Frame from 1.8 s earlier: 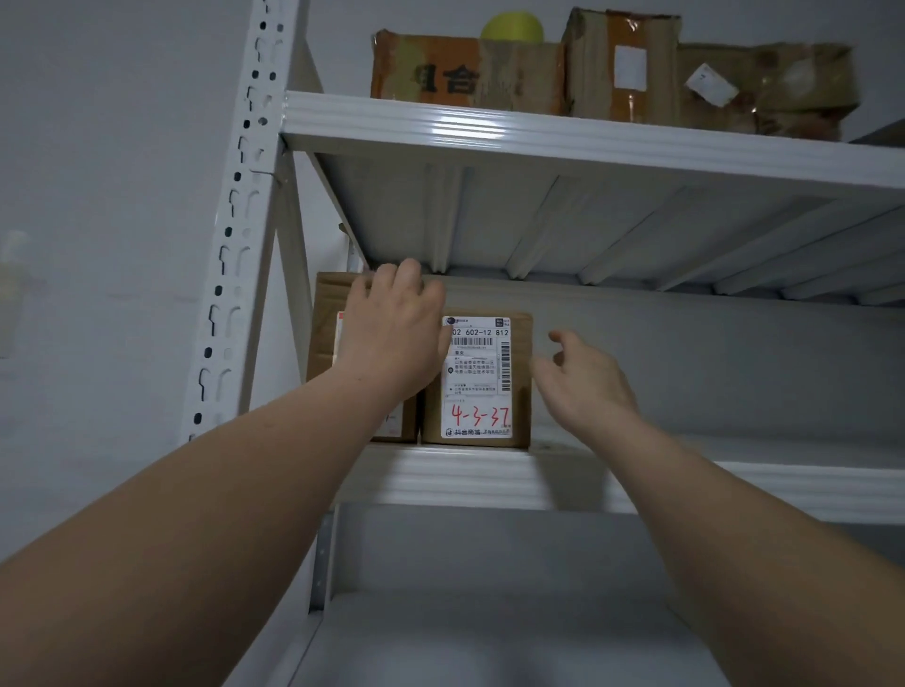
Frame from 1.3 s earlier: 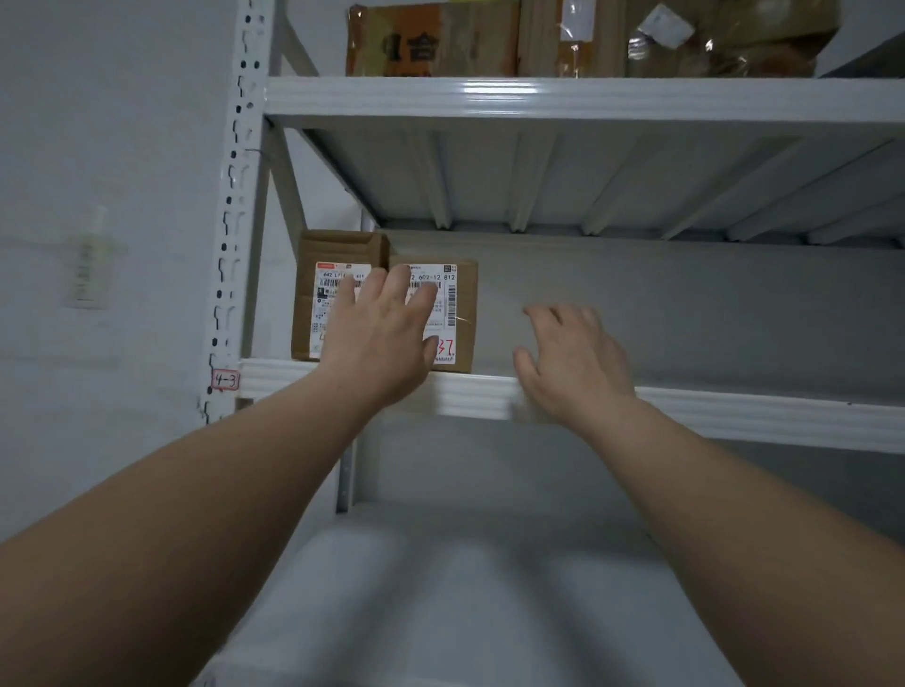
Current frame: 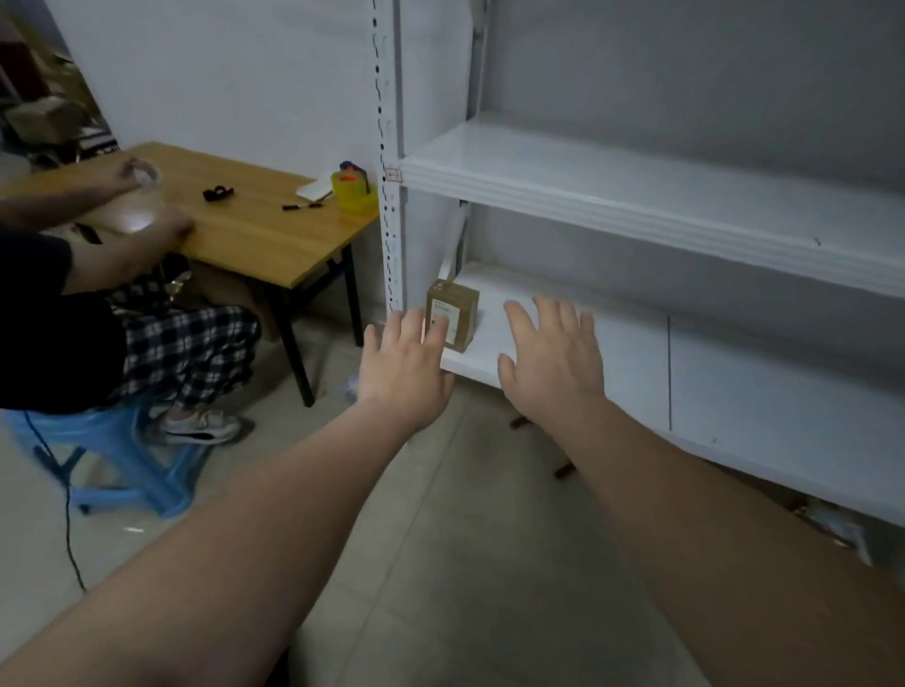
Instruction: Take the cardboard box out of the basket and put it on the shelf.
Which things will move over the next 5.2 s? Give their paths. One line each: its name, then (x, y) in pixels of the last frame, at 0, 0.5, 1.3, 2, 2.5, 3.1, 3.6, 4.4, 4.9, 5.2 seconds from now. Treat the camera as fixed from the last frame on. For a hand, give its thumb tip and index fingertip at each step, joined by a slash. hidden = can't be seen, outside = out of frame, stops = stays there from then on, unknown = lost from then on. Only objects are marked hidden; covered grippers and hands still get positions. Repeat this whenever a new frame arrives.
left hand: (453, 363)/(441, 309) (369, 544)/(337, 470) outside outside outside outside outside outside outside outside
right hand: (504, 350)/(512, 301) (447, 518)/(437, 445) outside outside outside outside outside outside outside outside

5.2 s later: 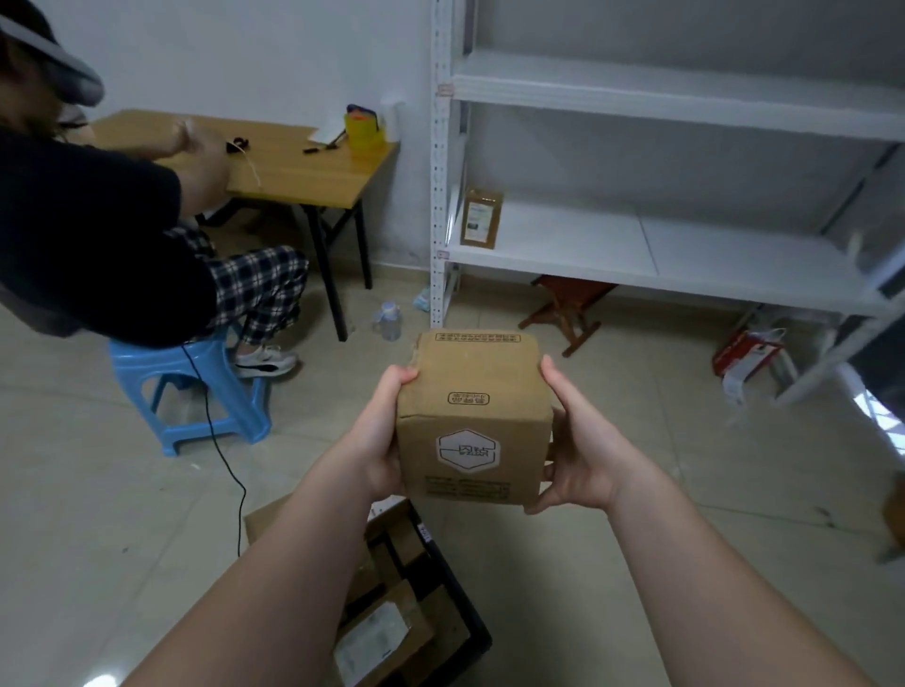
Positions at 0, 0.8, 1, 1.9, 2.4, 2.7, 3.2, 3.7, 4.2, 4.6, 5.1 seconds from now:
cube cardboard box marked 4-1-5: (474, 418) (747, 328) (753, 293) (643, 195) (610, 146) (574, 171) (582, 196) (564, 212) (535, 217) (523, 230) (519, 229)
left hand: (418, 370)/(451, 411) (702, 258)/(734, 293) (707, 246)/(748, 256) (601, 126)/(623, 159) (589, 99)/(591, 130) (585, 131)/(543, 120) (597, 172)/(583, 137) (546, 176)/(529, 169) (491, 202)/(496, 182) (481, 212)/(492, 195) (484, 214)/(493, 194)
right hand: (541, 363)/(507, 402) (859, 367)/(804, 260) (884, 274)/(794, 271) (703, 164)/(674, 181) (647, 145)/(637, 153) (615, 157)/(625, 142) (608, 190)/(576, 153) (577, 205)/(562, 169) (536, 217)/(535, 183) (522, 230)/(520, 198) (522, 230)/(511, 201)

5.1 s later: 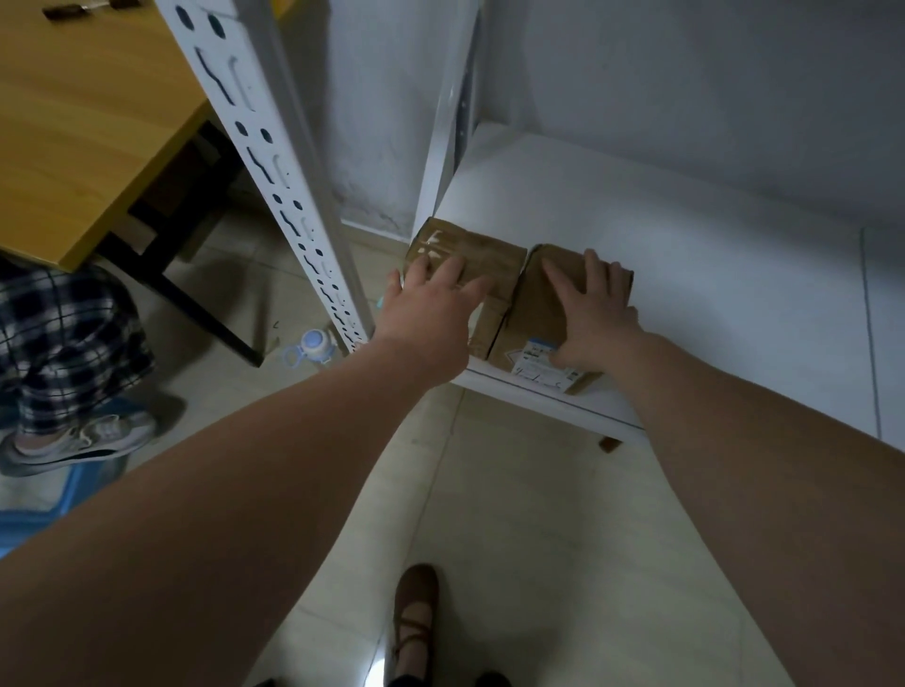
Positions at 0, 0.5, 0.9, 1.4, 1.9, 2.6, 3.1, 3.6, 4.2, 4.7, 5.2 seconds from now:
left hand: (447, 330)/(490, 260) (454, 334)/(497, 259) (488, 353)/(532, 262) (557, 669)/(646, 502) unknown
right hand: (556, 359)/(548, 258) (557, 372)/(567, 252) (629, 374)/(640, 276) (696, 628)/(736, 475) outside unknown

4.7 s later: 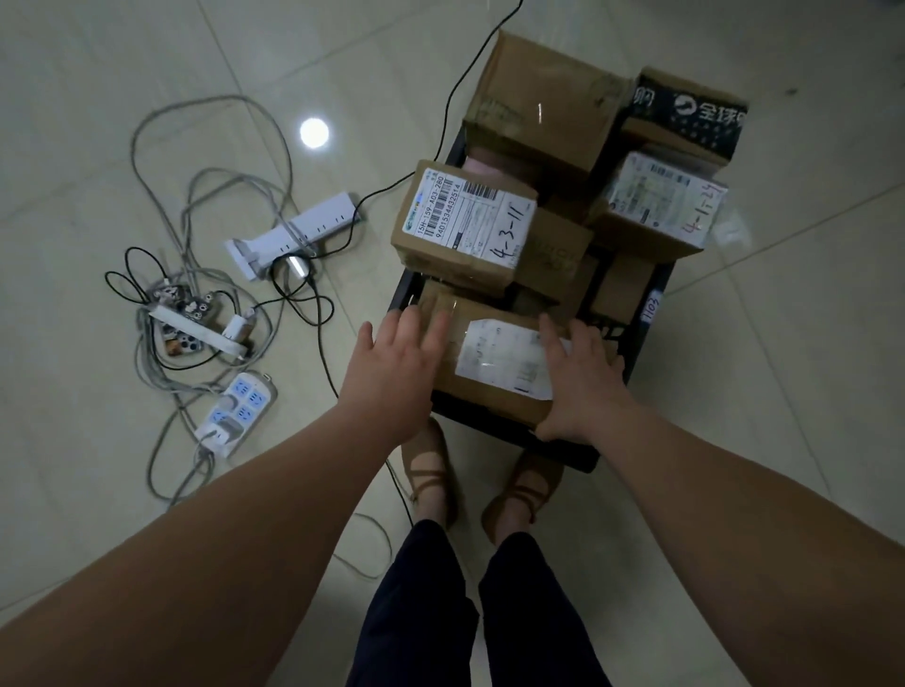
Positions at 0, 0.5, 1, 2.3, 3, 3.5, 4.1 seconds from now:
long cardboard box marked 4-2-3: (498, 361) (608, 316) hidden hidden hidden hidden hidden
left hand: (430, 387)/(442, 299) (685, 301)/(624, 77) unknown
right hand: (534, 439)/(544, 313) (694, 510)/(812, 241) unknown

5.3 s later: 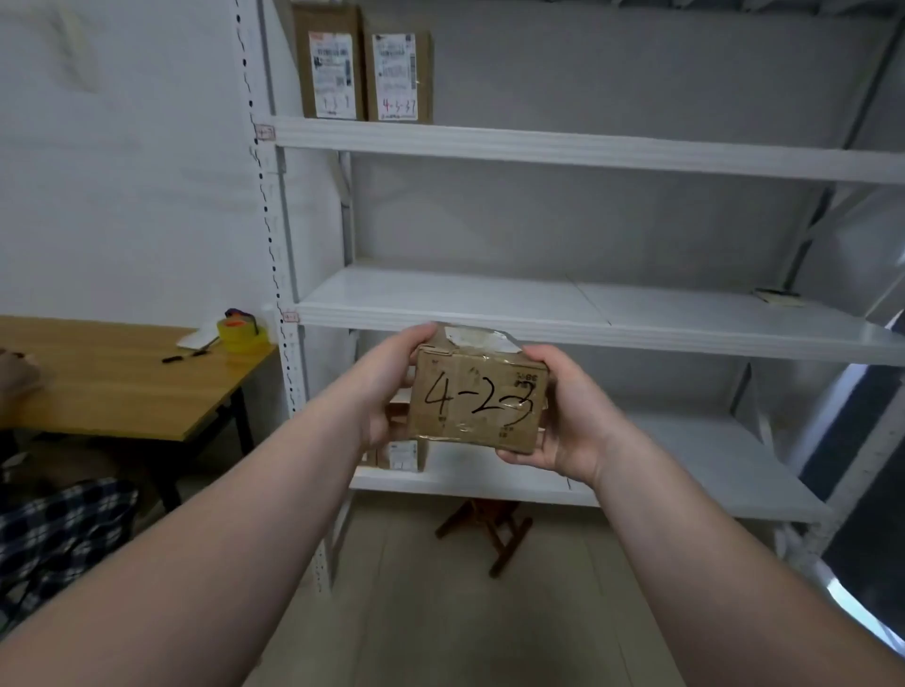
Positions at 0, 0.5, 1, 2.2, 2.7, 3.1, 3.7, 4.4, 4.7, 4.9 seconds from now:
long cardboard box marked 4-2-3: (478, 390) (421, 304) (395, 277) (347, 278) stops
left hand: (439, 326)/(453, 362) (390, 258)/(388, 257) (370, 298)/(376, 246) (321, 272)/(336, 263) (318, 270)/(335, 262) (326, 270)/(340, 245) (367, 289)/(367, 250) (404, 401)/(390, 350) (359, 461)/(337, 406) (293, 570)/(265, 500)
right hand: (515, 352)/(501, 380) (437, 272)/(429, 289) (409, 253)/(401, 263) (346, 276)/(352, 261) (346, 278)/(351, 262) (363, 270)/(373, 251) (398, 292)/(408, 260) (437, 398)/(442, 353) (401, 456)/(399, 404) (348, 533)/(343, 467)

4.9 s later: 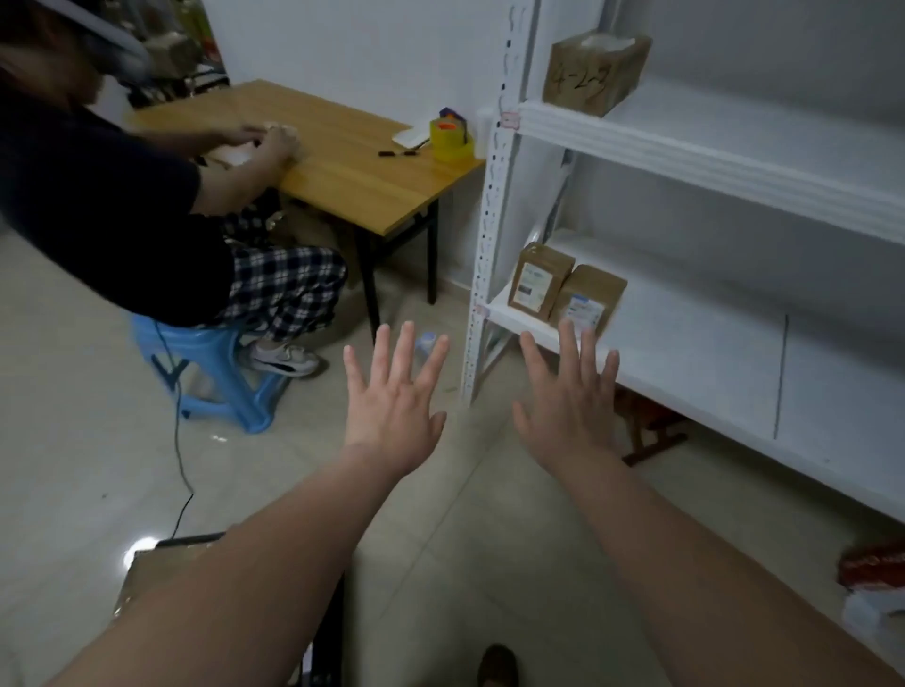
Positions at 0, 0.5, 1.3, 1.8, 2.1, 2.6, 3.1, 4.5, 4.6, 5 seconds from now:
left hand: (450, 403)/(440, 326) (281, 567)/(248, 486) outside outside outside outside outside (145, 645)/outside (237, 641)/outside (558, 640)/(601, 667)
right hand: (512, 392)/(528, 322) (357, 533)/(354, 450) outside/(152, 650) outside outside/(84, 670) outside/(119, 660) outside/(97, 634) (254, 679)/(228, 662) (355, 686)/(313, 672) outside

